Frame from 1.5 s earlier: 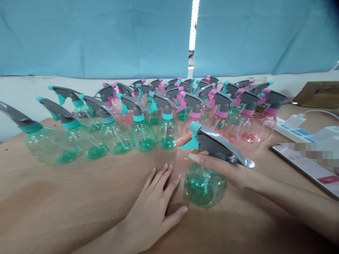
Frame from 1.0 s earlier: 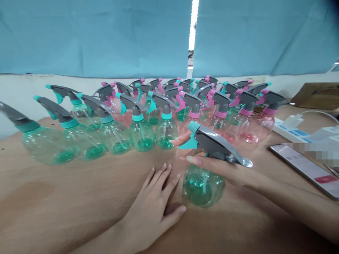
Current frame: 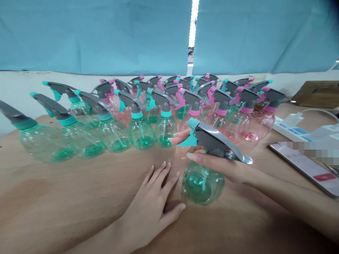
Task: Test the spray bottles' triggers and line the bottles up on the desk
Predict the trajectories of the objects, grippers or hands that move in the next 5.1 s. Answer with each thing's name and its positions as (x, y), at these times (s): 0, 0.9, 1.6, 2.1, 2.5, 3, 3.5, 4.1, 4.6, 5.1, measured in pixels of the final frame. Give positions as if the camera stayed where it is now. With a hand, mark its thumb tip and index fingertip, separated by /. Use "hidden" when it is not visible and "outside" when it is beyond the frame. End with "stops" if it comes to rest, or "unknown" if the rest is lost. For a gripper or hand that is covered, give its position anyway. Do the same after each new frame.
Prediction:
right hand: (186, 157)/(187, 161) (188, 153)/(182, 154) (189, 157)/(185, 157) (186, 158)/(174, 137) (186, 157)/(174, 141) (187, 158)/(188, 163) (187, 157)/(183, 155) (192, 153)/(189, 155) (192, 149)/(189, 153) (187, 153)/(189, 157)

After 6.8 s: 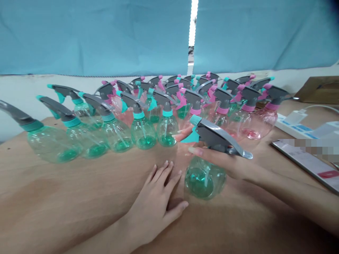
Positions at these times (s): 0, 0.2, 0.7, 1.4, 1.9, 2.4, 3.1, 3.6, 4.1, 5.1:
green spray bottle with grey and teal trigger head: (207, 170) (208, 170) (210, 170) (172, 181) (54, 212) (1, 173) (21, 160) (20, 158) (20, 155) (20, 155)
green spray bottle with grey and teal trigger head: (47, 139) (47, 139) (47, 139) (47, 139) (47, 139) (47, 139) (48, 149) (35, 161) (74, 211) (207, 173)
left hand: (185, 203)/(182, 173) (185, 202)/(182, 173) (184, 202)/(182, 173) (173, 207)/(162, 167) (57, 231)/(45, 196) outside (18, 165)/outside (10, 168)/outside outside/(51, 198) (231, 211)/(212, 152)
right hand: (189, 150)/(186, 152) (191, 149)/(183, 148) (193, 148)/(195, 152) (140, 167)/(142, 155) outside outside (12, 133)/(19, 116) outside outside/(6, 171) unknown

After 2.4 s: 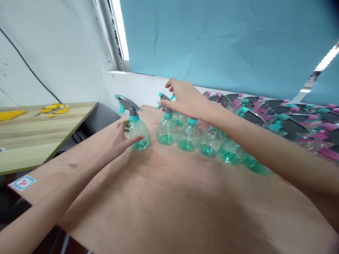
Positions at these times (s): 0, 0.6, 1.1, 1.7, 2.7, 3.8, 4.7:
green spray bottle with grey and teal trigger head: (137, 130) (144, 125) (144, 124) stops
green spray bottle with grey and teal trigger head: (167, 126) (167, 126) (166, 132) (209, 184) outside outside outside
left hand: (145, 133)/(134, 122) (152, 130)/(141, 116) (150, 130)/(136, 116) (221, 224)/(204, 168) outside (311, 235)/(306, 201) (309, 234)/(304, 200)
right hand: (162, 103)/(166, 87) (165, 109)/(166, 99) (164, 114)/(163, 105) (229, 172)/(216, 140) unknown

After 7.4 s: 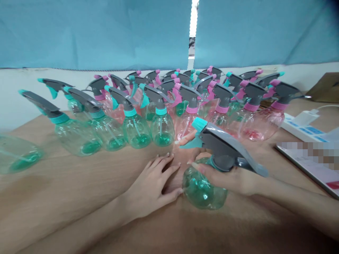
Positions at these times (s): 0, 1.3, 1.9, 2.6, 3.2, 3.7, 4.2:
right hand: (193, 163)/(194, 172) (199, 166)/(180, 150) unknown

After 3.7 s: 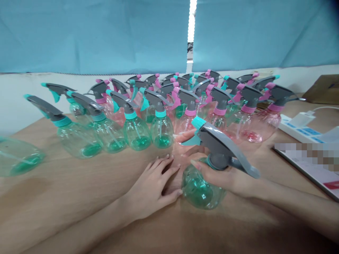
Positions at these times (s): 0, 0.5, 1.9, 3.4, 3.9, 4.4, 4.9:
green spray bottle with grey and teal trigger head: (206, 177) (206, 177) (206, 178) hidden (207, 178) (206, 176) (206, 164)
right hand: (195, 159)/(182, 154) (193, 161)/(190, 169) (193, 161)/(190, 170) unknown

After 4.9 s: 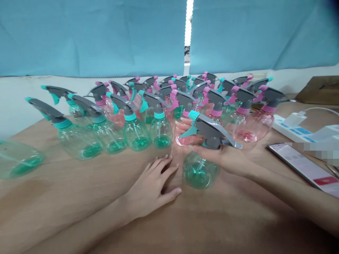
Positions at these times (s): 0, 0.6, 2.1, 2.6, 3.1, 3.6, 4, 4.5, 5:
right hand: (191, 145)/(185, 143) (193, 143)/(185, 138) (199, 147)/(194, 145) (197, 145)/(193, 141) (195, 146)/(184, 135) (197, 145)/(193, 143) (197, 147)/(184, 135) (196, 147)/(183, 134) (201, 148)/(205, 149)

